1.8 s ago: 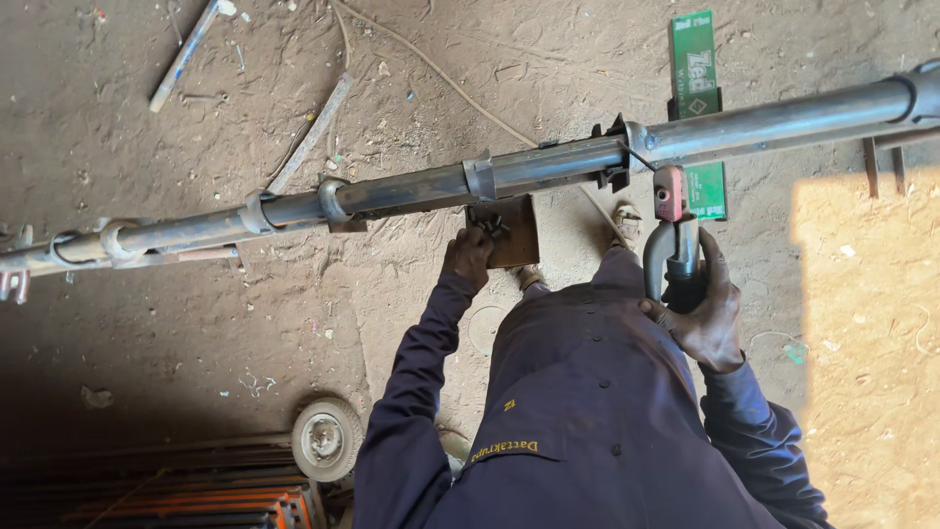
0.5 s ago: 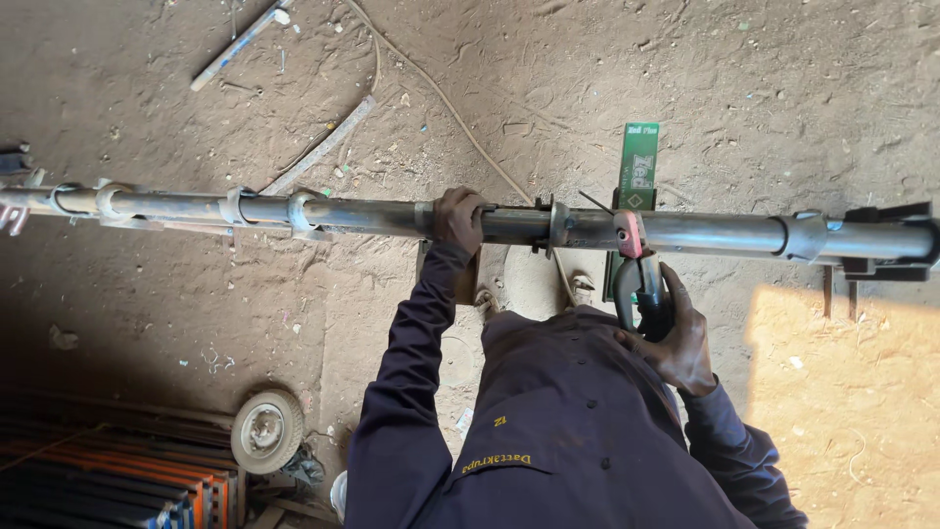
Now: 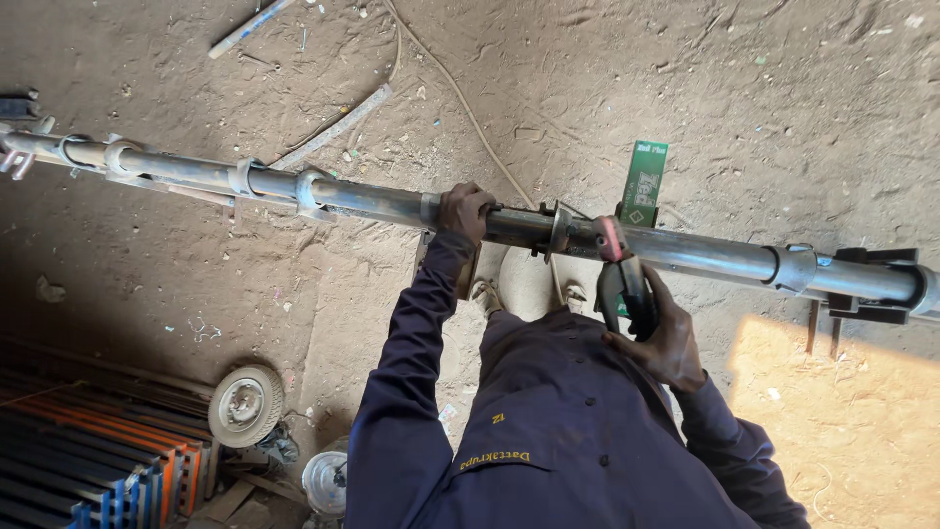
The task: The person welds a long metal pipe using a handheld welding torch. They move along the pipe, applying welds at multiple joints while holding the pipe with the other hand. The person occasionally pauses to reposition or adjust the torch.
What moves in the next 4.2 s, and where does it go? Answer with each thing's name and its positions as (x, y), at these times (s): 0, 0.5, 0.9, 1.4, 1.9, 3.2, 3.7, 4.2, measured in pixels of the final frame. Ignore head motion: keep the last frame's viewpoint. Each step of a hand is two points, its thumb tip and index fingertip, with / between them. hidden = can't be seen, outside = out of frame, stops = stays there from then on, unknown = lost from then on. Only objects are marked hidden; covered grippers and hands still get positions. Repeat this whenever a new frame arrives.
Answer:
welding electrode holder with red tip and black handle: (623, 279) (578, 271) (561, 270) (559, 270) (556, 267) (548, 268) stops
left hand: (487, 204)/(494, 203) (448, 200)/(449, 189) (408, 209)/(392, 191) stops
right hand: (606, 337)/(646, 262) (573, 330)/(601, 253) (560, 328)/(584, 249) (559, 326)/(583, 247) (555, 325)/(582, 247) (549, 323)/(569, 248) stops

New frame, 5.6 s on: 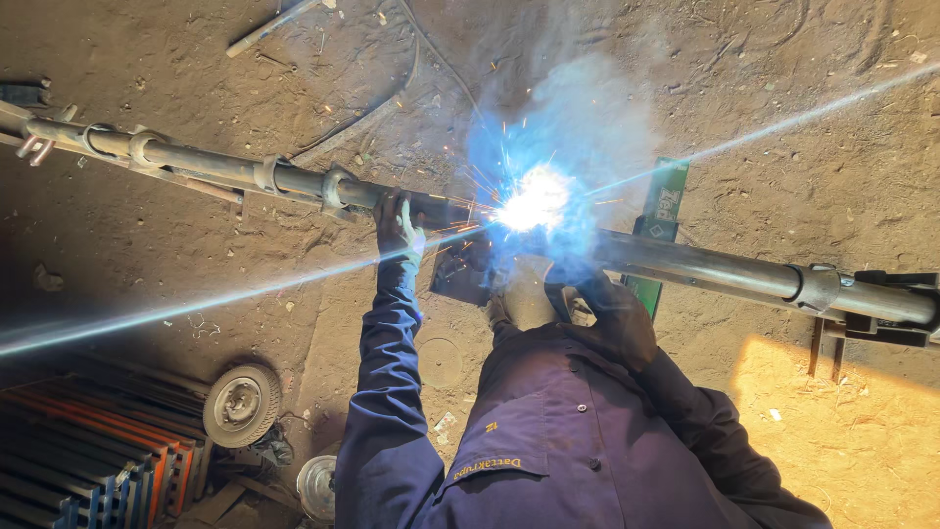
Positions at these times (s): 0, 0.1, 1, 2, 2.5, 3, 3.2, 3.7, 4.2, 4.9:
welding electrode holder with red tip and black handle: (567, 279) (567, 279) (571, 277) (574, 275) (609, 278) (618, 299) (618, 305) (555, 338) (498, 338) (445, 309)
left hand: (422, 213)/(408, 190) (422, 212)/(409, 188) (430, 214)/(415, 189) (427, 215)/(414, 190) (428, 220)/(415, 192) (475, 239)/(465, 196) (505, 246)/(504, 200) (392, 207)/(395, 177) (375, 211)/(381, 168) (385, 217)/(399, 176)
right hand: (562, 328)/(574, 271) (561, 324)/(572, 271) (566, 329)/(592, 254) (569, 321)/(585, 255) (592, 332)/(631, 263) (599, 355)/(640, 287) (595, 358)/(638, 296) (520, 380)/(576, 339) (470, 382)/(520, 333) (412, 344)/(466, 309)

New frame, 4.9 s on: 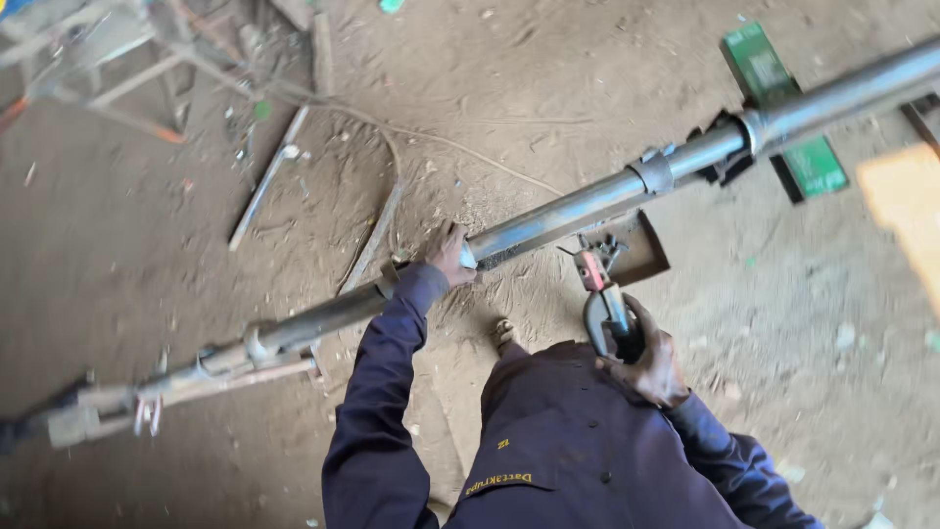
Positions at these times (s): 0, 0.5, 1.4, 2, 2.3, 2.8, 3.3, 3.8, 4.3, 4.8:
welding electrode holder with red tip and black handle: (607, 304) (548, 330) (517, 323) (515, 324) (514, 324) (512, 325) (509, 325) (508, 324) (526, 318) (540, 323)
right hand: (600, 358)/(626, 291) (528, 381)/(570, 324) (497, 371)/(541, 316) (494, 374)/(538, 317) (495, 375)/(537, 318) (493, 372)/(534, 315) (491, 369)/(534, 313) (491, 368)/(531, 312) (503, 362)/(553, 313) (510, 364)/(564, 319)

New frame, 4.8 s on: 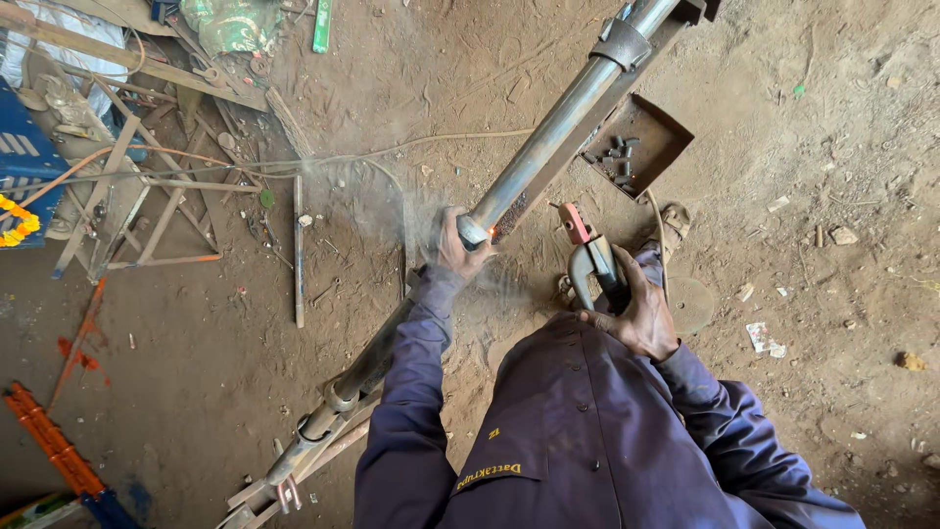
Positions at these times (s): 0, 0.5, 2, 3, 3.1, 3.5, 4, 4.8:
welding electrode holder with red tip and black handle: (593, 260) (596, 259) (552, 239) (547, 242) (546, 242) (550, 243) (575, 243) (603, 234)
left hand: (487, 239)/(463, 209) (484, 240)/(460, 220) (420, 333)/(410, 313) (421, 326)/(414, 314) (422, 326)/(414, 313) (417, 327)/(414, 318) (429, 278)/(408, 255) (487, 252)/(456, 225)
right hand: (582, 317)/(617, 244) (591, 316)/(620, 238) (573, 296)/(561, 215) (564, 296)/(557, 215) (564, 296)/(556, 215) (565, 297)/(559, 217) (592, 297)/(593, 216) (610, 292)/(617, 208)

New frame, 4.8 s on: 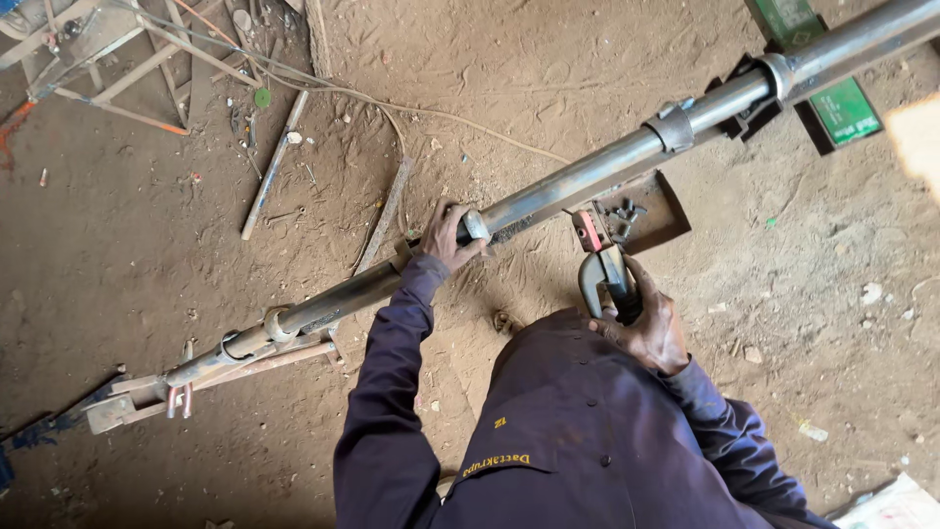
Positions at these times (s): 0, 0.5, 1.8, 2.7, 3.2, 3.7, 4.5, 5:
welding electrode holder with red tip and black handle: (605, 270) (579, 260) (544, 260) (541, 259) (541, 261) (539, 264) (564, 247) (559, 238)
left hand: (485, 242)/(467, 204) (394, 290)/(382, 255) (407, 292)/(389, 262) (406, 271)/(387, 252) (400, 273)/(391, 262) (404, 279)/(387, 253) (409, 284)/(388, 255) (402, 291)/(385, 258)
right hand: (590, 323)/(627, 253) (573, 319)/(599, 241) (538, 314)/(561, 240) (539, 312)/(561, 240) (539, 311)/(559, 239) (538, 313)/(557, 242) (558, 304)/(584, 233) (550, 301)/(576, 217)

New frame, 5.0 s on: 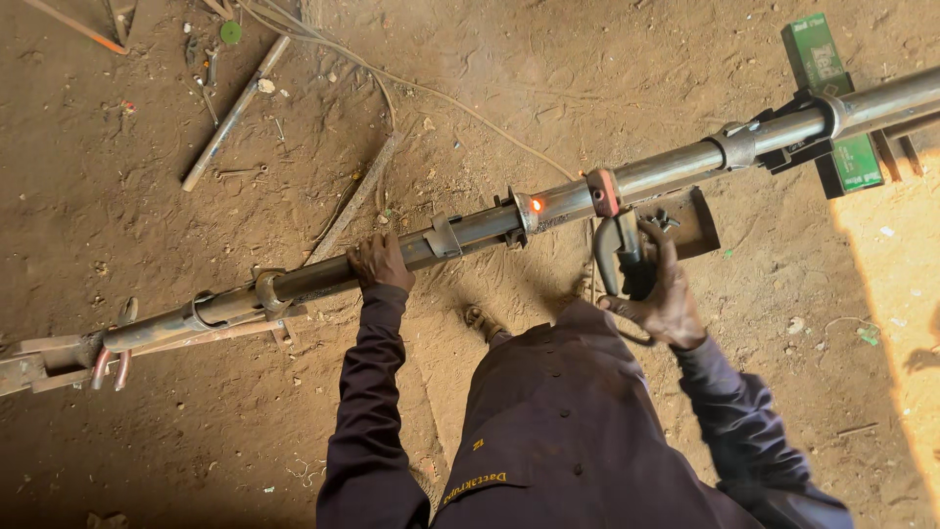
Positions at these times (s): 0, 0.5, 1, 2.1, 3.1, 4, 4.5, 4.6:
welding electrode holder with red tip and black handle: (620, 238) (619, 165) (575, 176) (573, 186) (580, 184) (681, 190) (708, 338) (705, 355)
left hand: (402, 271)/(388, 234) (428, 276)/(403, 230) (411, 285)/(390, 254) (408, 275)/(388, 250) (418, 244)/(390, 240) (435, 264)/(407, 228) (447, 255)/(432, 201) (439, 258)/(424, 209)
right hand: (601, 301)/(640, 220) (638, 224)/(626, 141) (603, 191)/(576, 165) (593, 194)/(562, 179) (601, 190)/(565, 183) (680, 247)/(684, 183) (675, 357)/(698, 351) (671, 372)/(692, 366)

